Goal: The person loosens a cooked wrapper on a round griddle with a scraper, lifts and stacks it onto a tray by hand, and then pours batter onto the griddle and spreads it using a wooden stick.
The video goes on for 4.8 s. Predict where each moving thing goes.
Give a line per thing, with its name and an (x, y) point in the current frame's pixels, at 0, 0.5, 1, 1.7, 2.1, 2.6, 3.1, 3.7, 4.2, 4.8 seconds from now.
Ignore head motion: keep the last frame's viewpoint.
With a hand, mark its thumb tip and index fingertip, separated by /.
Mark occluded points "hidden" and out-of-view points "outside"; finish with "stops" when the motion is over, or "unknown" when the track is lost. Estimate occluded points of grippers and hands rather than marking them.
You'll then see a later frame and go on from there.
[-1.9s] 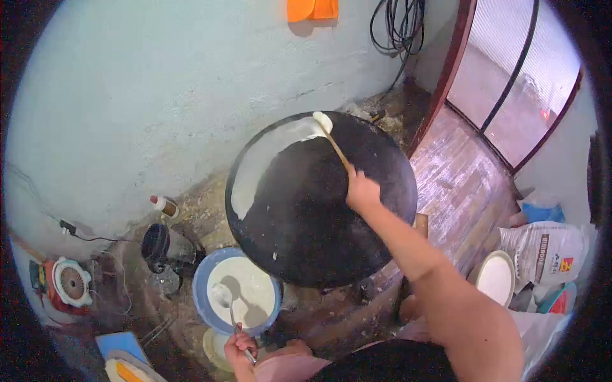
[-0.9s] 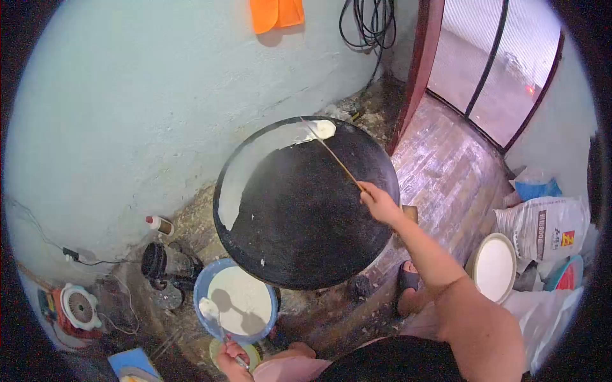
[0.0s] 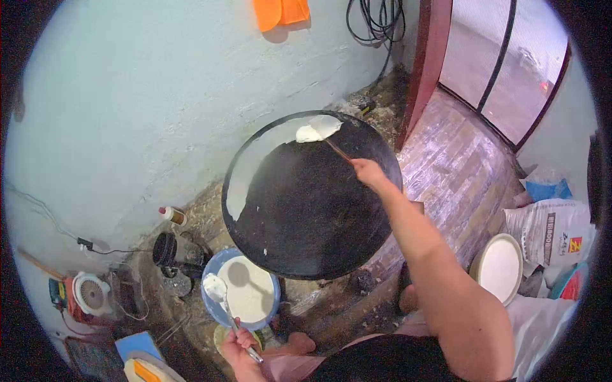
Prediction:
wooden spreading stick: (341, 153) (322, 172) (333, 160) (301, 199) (288, 212) (292, 215) (294, 239) (246, 257) (253, 272) (267, 274)
metal ladle: (229, 315) (228, 318) (225, 319) (226, 322) (226, 323) (223, 328) (224, 335) (219, 341) (216, 343) (218, 346)
left hand: (230, 329)/(234, 320) (229, 331)/(233, 323) (227, 333)/(232, 325) (227, 335)/(231, 327) (226, 336)/(231, 328) (225, 338)/(229, 331) (223, 343)/(228, 336) (221, 350)/(225, 343) stops
right hand: (356, 166)/(352, 162) (345, 188)/(341, 180) (347, 183)/(343, 176) (329, 202)/(322, 196) (318, 217)/(313, 211) (319, 229)/(314, 222) (326, 249)/(322, 242) (275, 290)/(269, 270) (271, 313)/(270, 287) (277, 314)/(278, 289)

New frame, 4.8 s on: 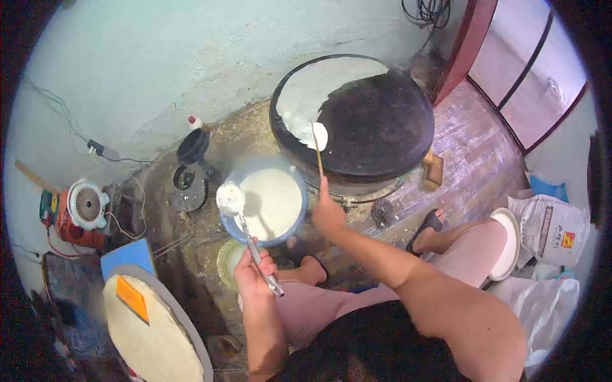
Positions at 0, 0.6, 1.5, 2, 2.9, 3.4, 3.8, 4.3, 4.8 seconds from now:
wooden spreading stick: (319, 162) (324, 178) (383, 169) (417, 157) (434, 124) (425, 108) (423, 93) (415, 92) (411, 73)
metal ladle: (248, 238) (248, 235) (263, 230) (272, 218) (286, 200) (292, 191) (293, 188) (291, 185) (292, 181)
left hand: (245, 248)/(253, 239) (248, 245)/(255, 238) (261, 236)/(269, 230) (270, 226)/(279, 221) (282, 209)/(291, 203) (288, 202)/(296, 197) (288, 198)/(296, 193) (287, 198)/(295, 193) (288, 194)/(296, 188)
right hand: (318, 210)/(325, 180) (337, 226)/(340, 195) (392, 212)/(392, 188) (428, 191)/(425, 174) (449, 153)/(445, 138) (445, 130)/(440, 119) (442, 114)/(434, 103) (439, 105)/(432, 98) (422, 89)/(416, 84)

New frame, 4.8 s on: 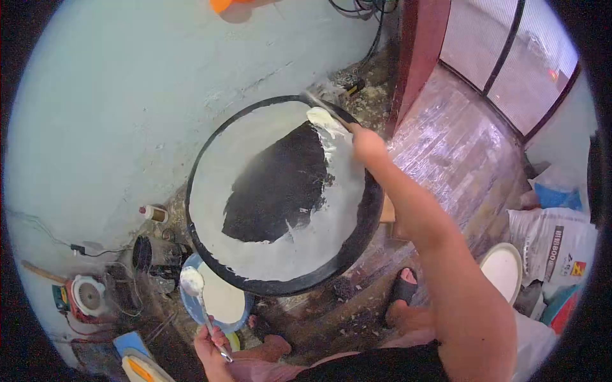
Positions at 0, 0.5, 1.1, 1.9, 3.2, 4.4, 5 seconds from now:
wooden spreading stick: (337, 117) (333, 153) (329, 180) (267, 218) (267, 247) (349, 206) (319, 216)
metal ladle: (204, 311) (198, 320) (194, 330) (196, 334) stops
left hand: (202, 325)/(208, 318) (198, 333)/(204, 327) (197, 342)/(202, 335) stops
right hand: (356, 138)/(348, 130) (349, 170)/(344, 163) (353, 199)/(350, 189) (293, 230)/(290, 222) (304, 272)/(290, 258) (362, 227)/(360, 215) (345, 237)/(340, 227)

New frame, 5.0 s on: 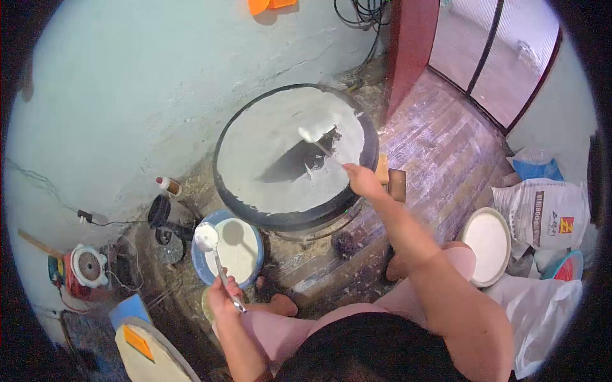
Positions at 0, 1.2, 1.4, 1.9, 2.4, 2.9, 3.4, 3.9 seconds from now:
wooden spreading stick: (332, 156) (298, 185) (292, 202) (336, 173) (359, 167) (361, 162) (353, 180) (321, 194)
right hand: (351, 171)/(348, 165) (323, 212)/(315, 199) (317, 223)/(310, 209) (352, 205)/(348, 188) (374, 192)/(372, 180) (375, 181)/(371, 174) (366, 198)/(362, 191) (349, 223)/(341, 206)

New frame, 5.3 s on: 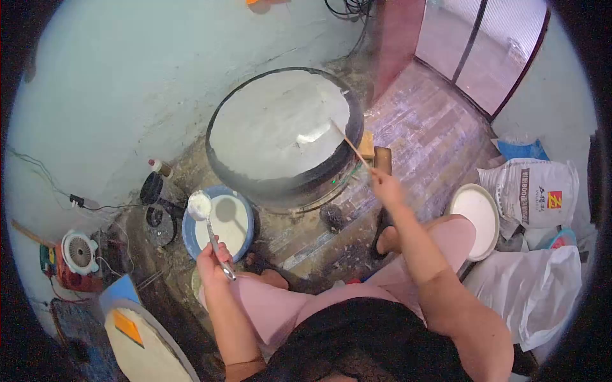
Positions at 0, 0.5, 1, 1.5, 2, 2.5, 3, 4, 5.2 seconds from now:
wooden spreading stick: (357, 153) (334, 172) (298, 191) (253, 221) (288, 227) (287, 215) (294, 147) (272, 154) (314, 114)
metal ladle: (212, 235) (211, 235) (205, 239) (194, 245) (199, 241) (201, 241) (198, 236) (196, 232) (198, 227)
left hand: (210, 242)/(215, 237) (210, 241)/(216, 236) (206, 245)/(212, 239) (200, 250)/(204, 245) (204, 246)/(209, 240) (204, 249)/(209, 242) (203, 245)/(208, 239) stops
right hand: (371, 179)/(368, 173) (355, 196)/(352, 189) (318, 205)/(310, 222) (272, 230)/(265, 221) (321, 232)/(316, 225) (315, 231)/(306, 215) (308, 167)/(307, 150) (300, 158)/(291, 153) (312, 123)/(310, 124)

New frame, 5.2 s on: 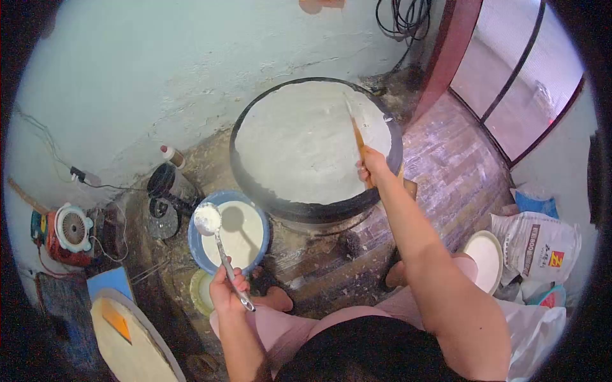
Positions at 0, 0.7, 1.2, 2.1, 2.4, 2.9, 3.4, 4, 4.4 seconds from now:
wooden spreading stick: (360, 140) (380, 155) (395, 160) (406, 160) (357, 167) (244, 247) (210, 285) (217, 287) (220, 279)
metal ladle: (223, 255) (225, 256) (225, 256) (219, 257) (200, 266) (234, 271) stops
left hand: (220, 266)/(227, 258) (222, 266)/(230, 259) (222, 266)/(230, 259) (215, 267)/(223, 258) (196, 275)/(203, 271) (233, 278)/(242, 278) (235, 320)/(237, 323) (228, 318)/(232, 320) (230, 317)/(234, 320)
right hand: (356, 150)/(352, 149) (391, 185)/(388, 169) (404, 187)/(402, 176) (416, 195)/(413, 184) (379, 215)/(379, 191) (293, 259)/(285, 244) (227, 277)/(229, 275) (235, 279)/(231, 279) (243, 273)/(232, 273)

